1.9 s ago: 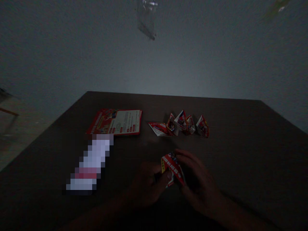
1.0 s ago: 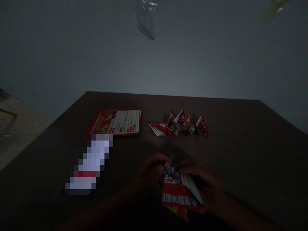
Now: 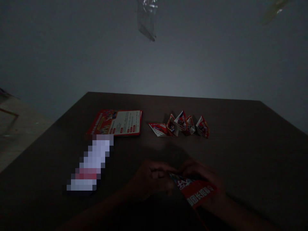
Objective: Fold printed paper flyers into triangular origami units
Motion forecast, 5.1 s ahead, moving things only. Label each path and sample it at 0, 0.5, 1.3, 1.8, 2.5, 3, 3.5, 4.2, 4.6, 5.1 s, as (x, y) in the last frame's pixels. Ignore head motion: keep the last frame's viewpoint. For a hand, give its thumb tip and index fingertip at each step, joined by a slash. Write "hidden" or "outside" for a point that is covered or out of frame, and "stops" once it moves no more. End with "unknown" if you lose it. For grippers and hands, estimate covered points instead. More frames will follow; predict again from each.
red and white folded paper flyer: (193, 191) (192, 190) (188, 189) (184, 183) (179, 178) (172, 163) (166, 158) (173, 158) (176, 159) (176, 151)
left hand: (176, 185)/(180, 176) (178, 185)/(181, 178) (180, 180)/(176, 187) (177, 174)/(176, 182) (172, 166)/(173, 175) (163, 157)/(163, 164) (158, 155)/(154, 165) (159, 157)/(160, 165) (161, 159)/(159, 151) (163, 161)/(162, 149)
right hand: (186, 188)/(184, 181) (183, 184)/(184, 179) (189, 177)/(181, 171) (194, 186)/(180, 178) (192, 174)/(184, 181) (190, 169)/(187, 169) (174, 183)/(173, 170) (181, 164)/(180, 160) (187, 163)/(187, 158) (193, 155)/(190, 155)

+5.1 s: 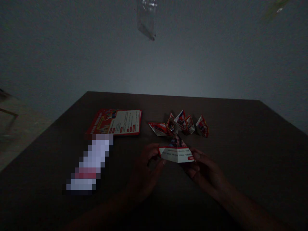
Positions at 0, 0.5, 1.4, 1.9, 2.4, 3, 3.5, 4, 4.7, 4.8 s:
red and white folded paper flyer: (176, 151) (177, 150) (170, 159) (172, 161) (170, 159) (169, 162) (170, 164) (170, 166) stops
left hand: (163, 160)/(161, 148) (165, 163)/(167, 152) (171, 175)/(173, 174) (172, 176)/(175, 174) (171, 177)/(177, 176) (168, 171)/(173, 167) (169, 173)/(174, 170) (165, 170)/(165, 172) stops
right hand: (193, 154)/(190, 154) (192, 156)/(187, 152) (176, 169)/(179, 168) (179, 164)/(180, 153) (179, 169)/(175, 170) (179, 171)/(170, 167) (179, 172)/(173, 170) (182, 171)/(178, 171) (176, 171)/(174, 173) (176, 170)/(174, 172)

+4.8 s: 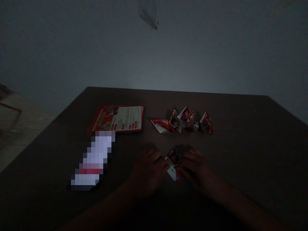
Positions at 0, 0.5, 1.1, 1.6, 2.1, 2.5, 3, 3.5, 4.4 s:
left hand: (168, 166)/(166, 167) (166, 160)/(165, 160) (165, 159)/(164, 162) (163, 158)/(162, 161) (163, 159)/(163, 161) (164, 158)/(163, 160) (165, 157)/(162, 160) (159, 163)/(153, 163) (167, 167)/(176, 159)
right hand: (179, 168)/(177, 169) (179, 158)/(179, 164) (179, 156)/(178, 159) (177, 154)/(176, 155) (177, 161)/(177, 155) (177, 159)/(178, 155) (187, 160)/(189, 160) (187, 159)/(189, 160) (184, 155)/(184, 152)

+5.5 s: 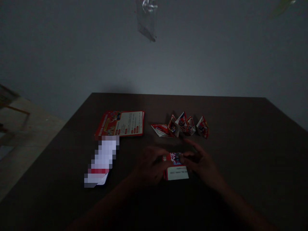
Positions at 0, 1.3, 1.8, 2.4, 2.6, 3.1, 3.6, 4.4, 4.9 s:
red and white folded paper flyer: (176, 166) (170, 161) (170, 160) (171, 160) (171, 158) stops
left hand: (167, 168)/(172, 164) (163, 167)/(162, 168) (162, 161)/(162, 162) (165, 168)/(165, 165) (162, 164)/(162, 164) (161, 160)/(159, 160) (163, 161)/(160, 161) (168, 164)/(171, 157) (168, 163)/(171, 152)
right hand: (181, 158)/(183, 141) (181, 169)/(175, 167) (180, 162)/(181, 165) (183, 166)/(179, 165) (184, 164)/(180, 163) (181, 160)/(181, 162) stops

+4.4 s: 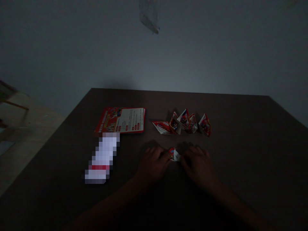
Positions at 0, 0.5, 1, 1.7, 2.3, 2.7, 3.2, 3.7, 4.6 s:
red and white folded paper flyer: (173, 155) (174, 155) (173, 155) (172, 156) (173, 157) (171, 158) (172, 158) (171, 159) (173, 162)
left hand: (170, 161)/(172, 154) (169, 160)/(172, 150) (171, 160)/(172, 154) (165, 159)/(165, 154) (166, 162)/(170, 160) (169, 167)/(169, 154) (168, 165)/(168, 151) (166, 161)/(170, 153) (171, 165)/(170, 155)
right hand: (183, 157)/(183, 160) (183, 157)/(182, 159) (179, 158)/(183, 161) (183, 159)/(187, 161) (184, 163)/(184, 161) (181, 163)/(180, 161) (179, 162)/(179, 161) (176, 165)/(176, 159) (174, 170)/(173, 161)

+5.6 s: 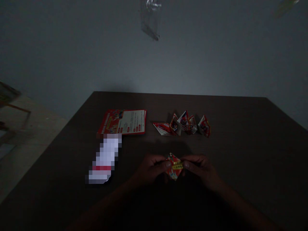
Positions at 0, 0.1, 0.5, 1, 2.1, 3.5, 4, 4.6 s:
red and white folded paper flyer: (174, 166) (173, 166) (172, 166) (171, 168) (173, 174) (172, 170) (171, 167) (176, 177)
left hand: (172, 163)/(173, 173) (171, 161)/(173, 171) (170, 160)/(171, 170) (176, 167)/(173, 176) (172, 161)/(169, 176) (169, 158)/(169, 181) (176, 168)/(171, 184) (177, 172)/(171, 185)
right hand: (183, 164)/(175, 163) (182, 165)/(176, 163) (179, 165)/(176, 169) (178, 166)/(178, 180) (179, 170)/(187, 187) (179, 170)/(179, 186) (179, 169)/(174, 188) (178, 169)/(178, 182)

